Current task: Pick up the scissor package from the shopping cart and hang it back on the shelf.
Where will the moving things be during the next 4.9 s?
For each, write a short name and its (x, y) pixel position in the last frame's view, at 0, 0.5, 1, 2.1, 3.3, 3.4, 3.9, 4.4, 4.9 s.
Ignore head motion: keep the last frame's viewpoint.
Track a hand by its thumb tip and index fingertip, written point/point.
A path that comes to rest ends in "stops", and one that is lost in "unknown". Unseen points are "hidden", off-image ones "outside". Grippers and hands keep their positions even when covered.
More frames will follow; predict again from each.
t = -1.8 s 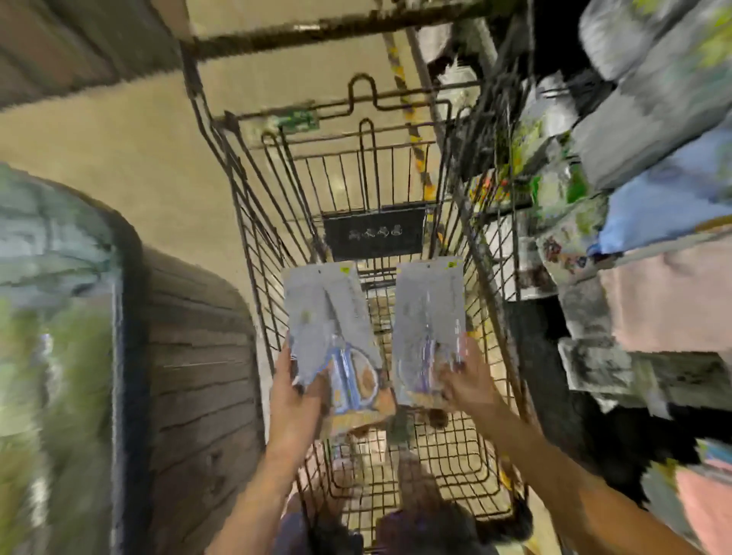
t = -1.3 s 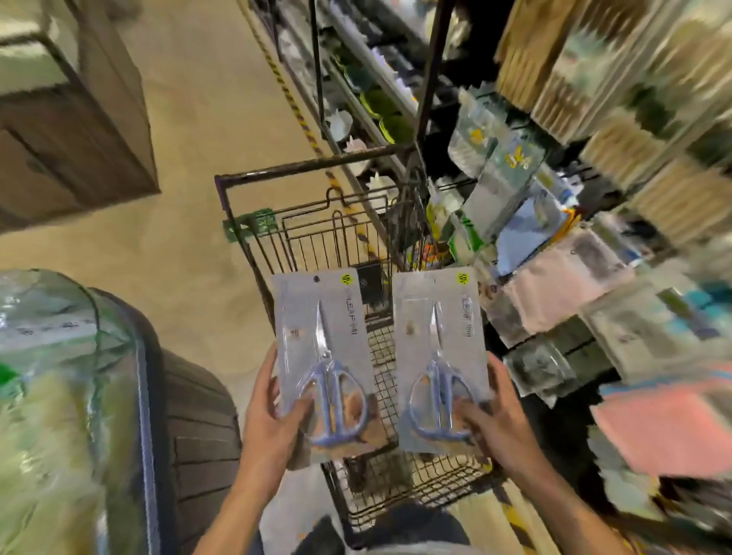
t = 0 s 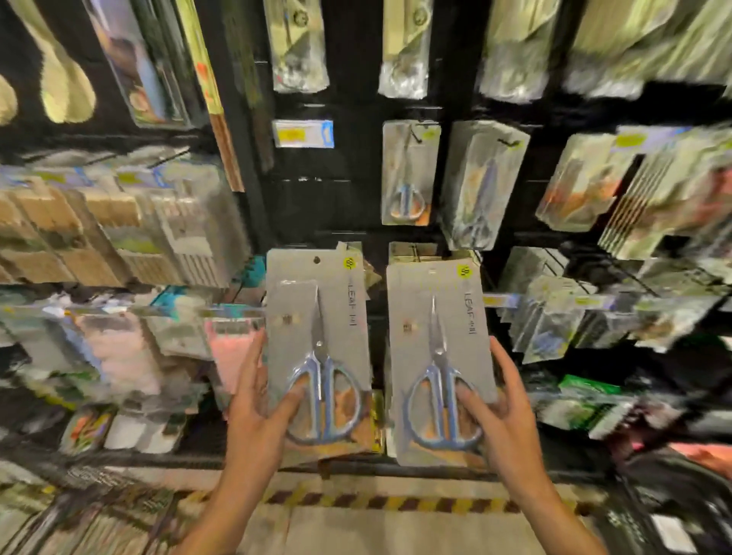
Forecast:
blue-handled scissors in gray package: (320, 355) (344, 260) (326, 209) (334, 181) (358, 192) (365, 203) (406, 212) (417, 213) (418, 207)
blue-handled scissors in gray package: (440, 362) (446, 273) (425, 215) (415, 194) (413, 130) stops
left hand: (296, 389)/(264, 334) (332, 284)/(298, 233) (315, 227)/(281, 181) (323, 197)/(292, 155) (348, 209)/(316, 173) (358, 223)/(327, 180) (386, 233)/(368, 182) (400, 234)/(381, 184) (402, 228)/(382, 181)
right hand: (457, 390)/(486, 341) (464, 295)/(492, 253) (439, 236)/(462, 198) (426, 212)/(449, 178) (390, 207)/(402, 168) (399, 218)/(409, 179) (433, 226)/(448, 190) (445, 224)/(457, 189) (447, 219)/(458, 184)

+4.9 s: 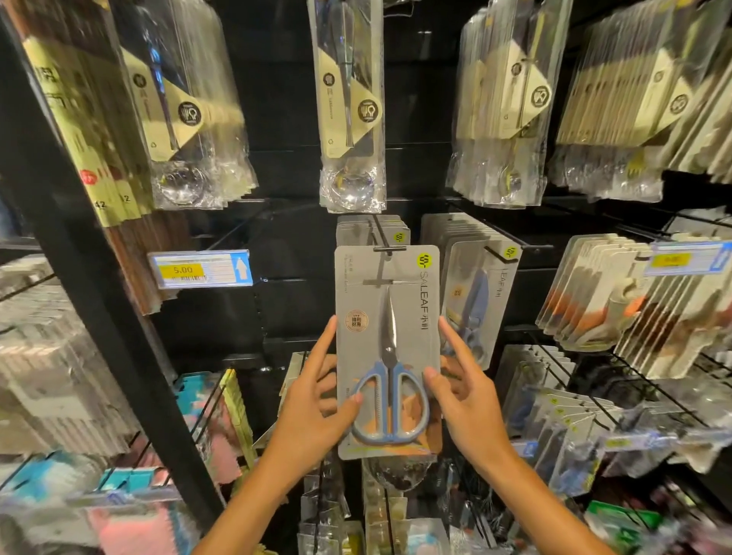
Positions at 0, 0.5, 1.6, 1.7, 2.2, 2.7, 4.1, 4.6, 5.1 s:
blue-handled scissors in gray package: (388, 350) (380, 344) (379, 280) stops
left hand: (367, 394)/(332, 322) (365, 380)/(334, 316) (320, 439)/(314, 386) (274, 508)/(274, 442) outside unknown
right hand: (432, 372)/(443, 322) (413, 362)/(430, 312) (354, 413)/(348, 372) (318, 458)/(302, 424) outside unknown

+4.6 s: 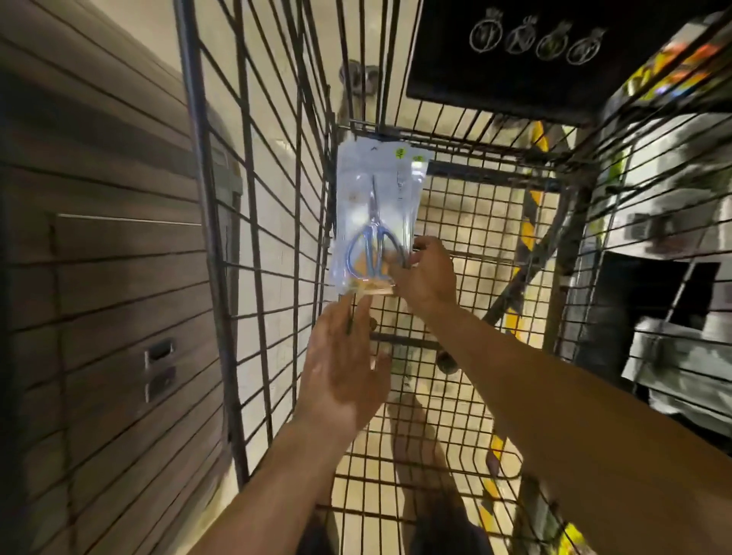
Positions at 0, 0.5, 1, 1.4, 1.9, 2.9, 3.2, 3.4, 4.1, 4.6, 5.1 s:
blue-handled scissors in gray package: (381, 217) (460, 252) (495, 266) (495, 273) (669, 413) hidden hidden hidden hidden hidden hidden
blue-handled scissors in gray package: hidden (386, 208) (399, 219) (426, 221) (594, 338) hidden hidden hidden hidden hidden hidden
left hand: (387, 333)/(363, 275) (398, 270)/(359, 245) (404, 266)/(352, 212) (401, 260)/(397, 238) (445, 382)/(461, 232) unknown
right hand: (380, 247)/(404, 243) (476, 286)/(491, 264) (500, 307)/(526, 287) (505, 309)/(536, 284) outside unknown

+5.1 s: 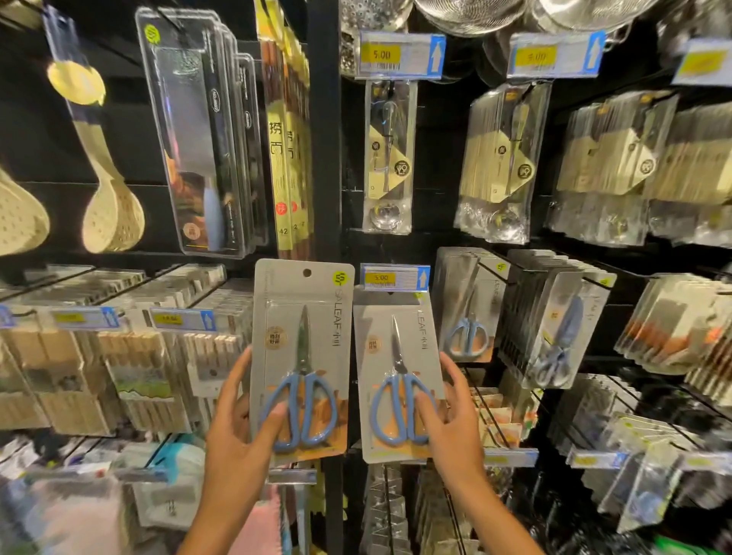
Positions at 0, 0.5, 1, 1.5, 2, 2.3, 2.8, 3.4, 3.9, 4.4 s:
blue-handled scissors in gray package: (399, 372) (392, 356) (394, 357) (393, 357) (389, 376) (392, 353) (394, 351) (389, 325) (384, 307) (384, 256)
blue-handled scissors in gray package: (302, 359) (299, 356) (299, 357) (299, 358) (300, 357) (300, 356) (301, 351) (309, 338) (314, 325) (323, 339)
left hand: (287, 405)/(250, 348) (284, 401)/(250, 347) (283, 404)/(248, 347) (282, 405)/(248, 349) (283, 404)/(249, 348) (284, 403)/(249, 348) (286, 400)/(250, 343) (290, 385)/(258, 331) (294, 376)/(265, 325) (305, 392)/(276, 339)
right hand: (419, 395)/(437, 354) (412, 379)/(433, 341) (415, 379)/(434, 340) (412, 384)/(432, 346) (411, 400)/(429, 360) (410, 377)/(432, 339) (412, 377)/(432, 340) (405, 347)/(424, 316) (390, 331)/(409, 302) (379, 364)/(376, 337)

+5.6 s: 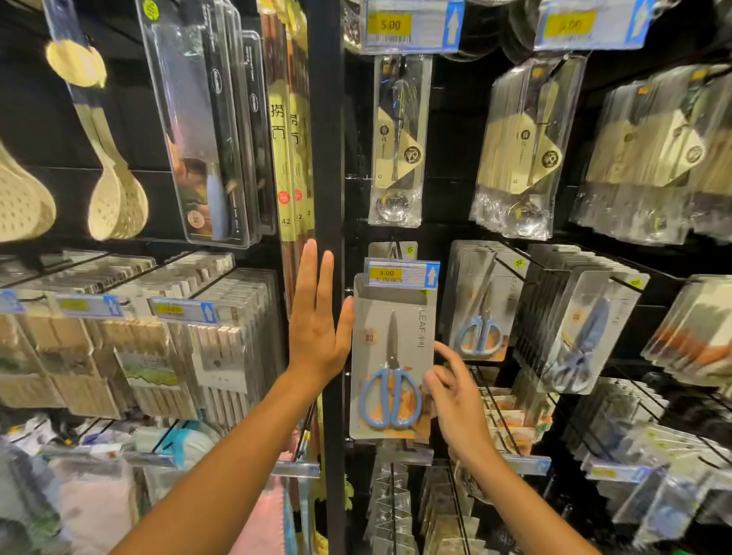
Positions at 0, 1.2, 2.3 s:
blue-handled scissors in gray package: (392, 357) (394, 345) (389, 304)
right hand: (429, 374)/(429, 345) (431, 365)/(432, 336) (414, 319)/(411, 320)

